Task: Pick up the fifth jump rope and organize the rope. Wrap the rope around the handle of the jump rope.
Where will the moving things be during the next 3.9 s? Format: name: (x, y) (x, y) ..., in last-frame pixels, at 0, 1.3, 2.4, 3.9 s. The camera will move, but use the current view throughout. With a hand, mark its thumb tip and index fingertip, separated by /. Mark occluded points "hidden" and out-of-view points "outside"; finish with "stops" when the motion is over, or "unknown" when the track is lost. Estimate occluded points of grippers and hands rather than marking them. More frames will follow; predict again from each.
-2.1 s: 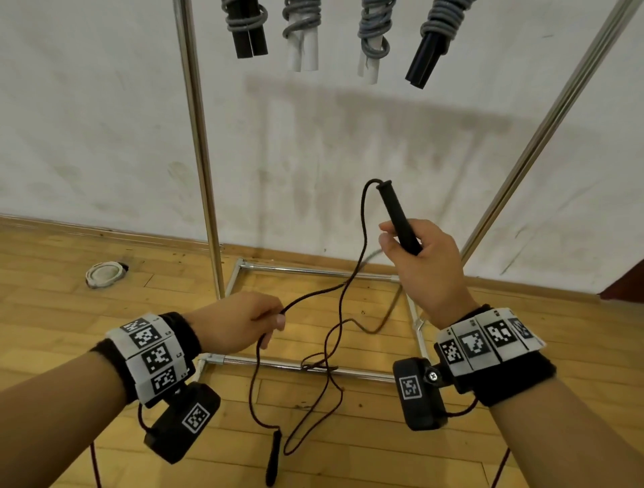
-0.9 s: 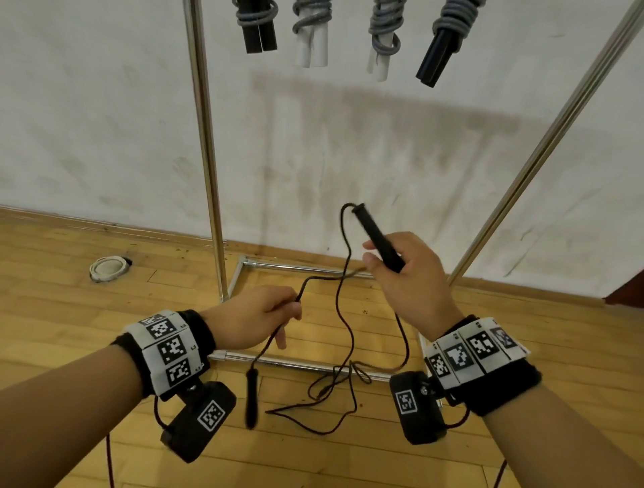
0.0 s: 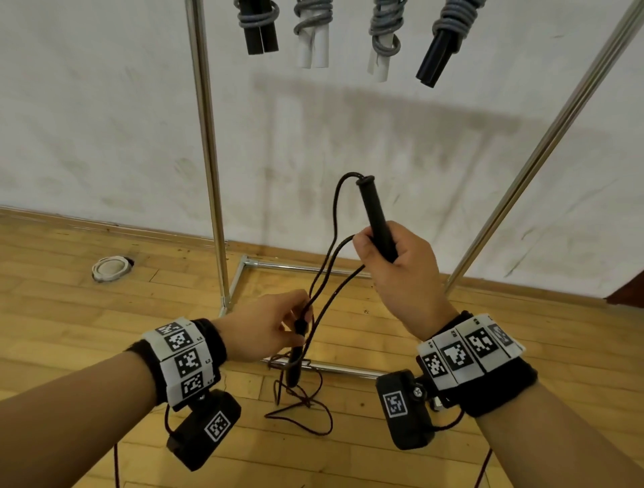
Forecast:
black jump rope: (337, 257) (322, 309) (309, 233) (317, 229)
left hand: (305, 337)/(311, 321) (328, 290)/(328, 271) (297, 268)/(300, 265) (311, 256)/(309, 264)
right hand: (358, 236)/(360, 244) (315, 298)/(315, 276) (361, 256)/(360, 276) (314, 292)/(316, 305)

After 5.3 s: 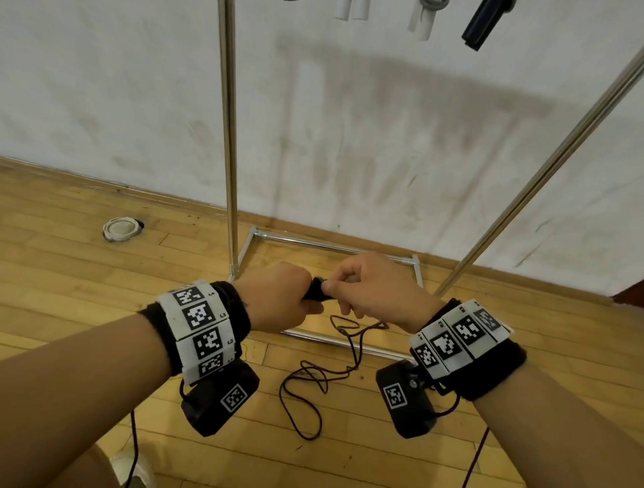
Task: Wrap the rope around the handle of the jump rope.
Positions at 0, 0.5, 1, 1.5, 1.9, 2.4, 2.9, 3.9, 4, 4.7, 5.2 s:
black jump rope: (317, 290) (329, 238) (350, 261) (365, 315) (353, 352) (324, 302) (340, 262) (368, 338) (366, 355) (321, 270) (339, 266)
left hand: (324, 303)/(306, 307) (323, 256)/(316, 267) (336, 280)/(336, 287) (343, 334)/(342, 338) (329, 356)/(319, 359) (311, 312)/(302, 316) (329, 276)/(319, 283) (343, 348)/(339, 352) (339, 363)/(335, 365) (308, 283)/(303, 288) (327, 279)/(326, 285)
right hand: (320, 282)/(325, 295) (334, 291)/(324, 296) (348, 317)/(333, 326) (347, 328)/(341, 334) (335, 301)/(344, 315) (339, 293)/(335, 294) (338, 283)/(338, 295) (352, 331)/(368, 338) (352, 325)/(382, 328) (347, 288)/(342, 294) (350, 301)/(341, 327)

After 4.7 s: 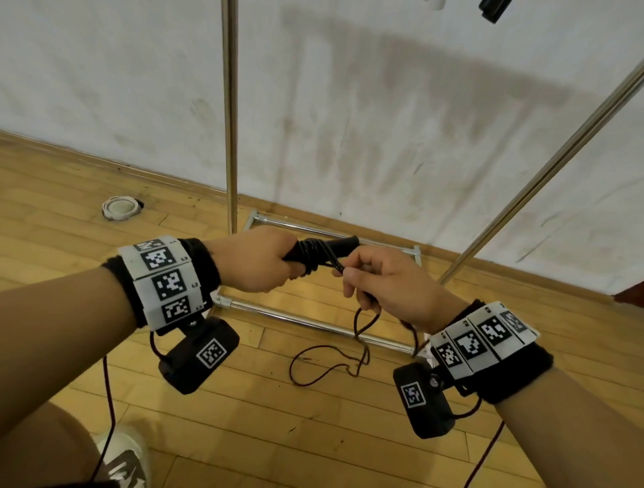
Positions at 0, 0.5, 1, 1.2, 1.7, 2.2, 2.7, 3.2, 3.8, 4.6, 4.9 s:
black jump rope: (319, 253) (337, 249) (345, 310) (341, 349) (327, 276) (323, 223) (333, 231) (343, 259) (333, 333) (318, 207) (315, 205)
left hand: (305, 265)/(300, 270) (324, 261)/(323, 268) (324, 319)/(319, 323) (317, 352)/(308, 352) (308, 285)/(301, 282) (309, 237)/(302, 241) (320, 244)/(318, 250) (323, 275)/(320, 282) (311, 335)/(299, 338) (302, 221)/(299, 230) (298, 218)/(294, 228)
right hand: (345, 271)/(339, 278) (347, 285)/(337, 311) (353, 328)/(359, 330) (347, 321)/(369, 327) (353, 297)/(342, 274) (357, 319)/(350, 282) (346, 297)/(345, 286) (353, 290)/(339, 297) (350, 293)/(363, 305) (360, 285)/(352, 270) (371, 250)/(349, 266)

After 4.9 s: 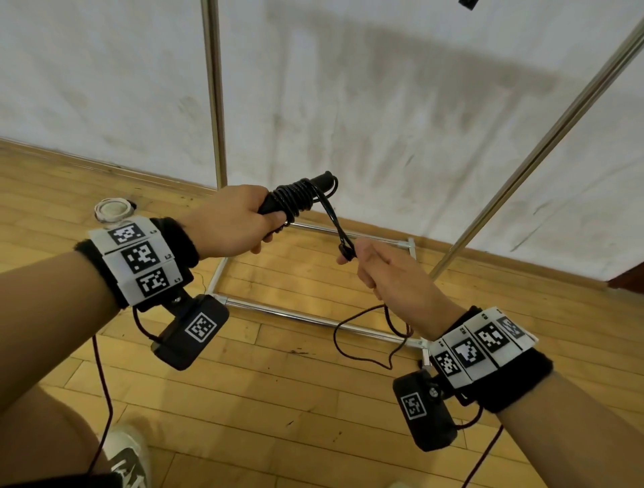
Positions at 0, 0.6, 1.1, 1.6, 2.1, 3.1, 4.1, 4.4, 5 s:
black jump rope: (299, 197) (313, 208) (331, 302) (310, 291) (315, 217) (331, 262) (327, 223) (329, 203) (344, 274)
left hand: (284, 211)/(279, 221) (297, 225)/(294, 233) (306, 306)/(299, 314) (290, 296)/(279, 299) (299, 232)/(294, 237) (312, 274)/(310, 282) (311, 236)/(303, 245) (312, 217)/(307, 229) (325, 285)/(319, 294)
right hand: (355, 240)/(334, 257) (341, 280)/(328, 282) (348, 301)/(347, 308) (346, 253)/(347, 260) (340, 254)/(345, 228) (335, 278)/(333, 281) (351, 240)/(347, 238) (347, 240)/(327, 238) (351, 284)/(352, 292)

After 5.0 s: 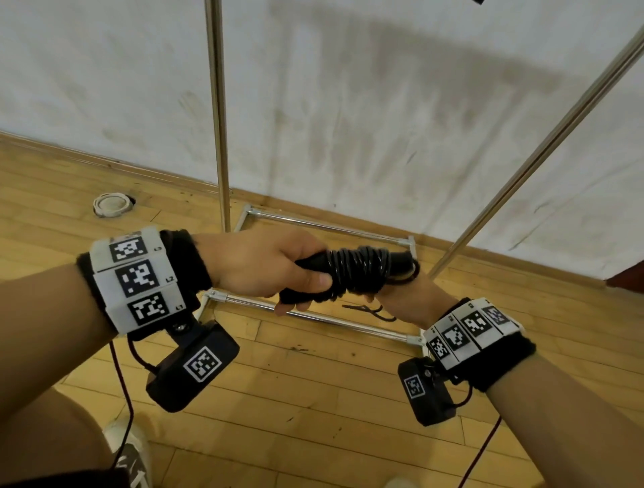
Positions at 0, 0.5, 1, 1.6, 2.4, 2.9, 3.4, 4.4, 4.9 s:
black jump rope: (349, 272) (332, 298) (331, 214) (348, 233) (338, 305) (342, 247) (351, 241) (328, 257) (327, 256)
left hand: (331, 282)/(324, 291) (313, 300)/(301, 303) (319, 225)/(314, 238) (334, 245)/(338, 255) (322, 307)/(309, 315) (331, 258)/(322, 267) (336, 261)/(340, 263) (350, 228)/(346, 238) (353, 229)/(341, 238)
right hand: (355, 282)/(356, 289) (341, 251)/(351, 263) (345, 235)/(332, 248) (351, 263)/(342, 281) (360, 274)/(354, 282) (376, 247)/(373, 242) (390, 236)/(391, 225) (359, 241)/(368, 231) (373, 231)/(372, 225)

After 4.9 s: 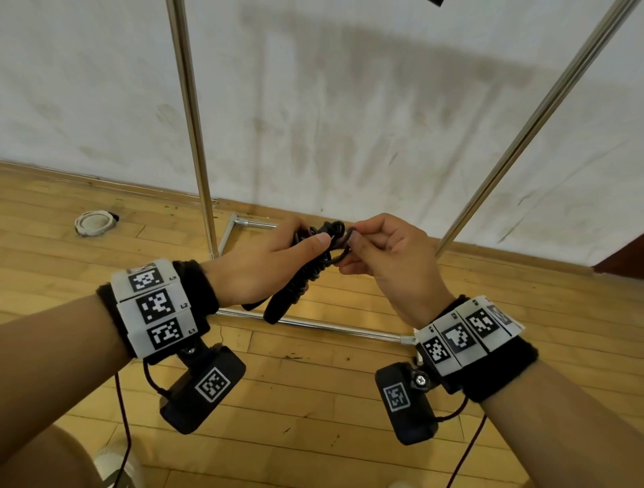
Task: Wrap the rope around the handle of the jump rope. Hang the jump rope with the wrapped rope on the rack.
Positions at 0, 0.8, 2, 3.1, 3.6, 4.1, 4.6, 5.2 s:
black jump rope: (305, 266) (308, 273) (314, 243) (295, 232) (292, 234) (297, 235) (290, 247) (287, 259)
left hand: (328, 237)/(319, 246) (333, 246)/(326, 254) (345, 246)/(323, 239) (311, 252)/(308, 221) (303, 251)/(290, 228) (334, 243)/(326, 239) (320, 241)/(322, 244) (307, 239)/(314, 236)
right hand: (349, 237)/(348, 231) (342, 243)/(349, 235) (344, 234)/(343, 231) (343, 239)/(323, 228) (327, 256)/(333, 275) (348, 253)/(343, 259) (367, 228)/(360, 235) (373, 227)/(374, 236)

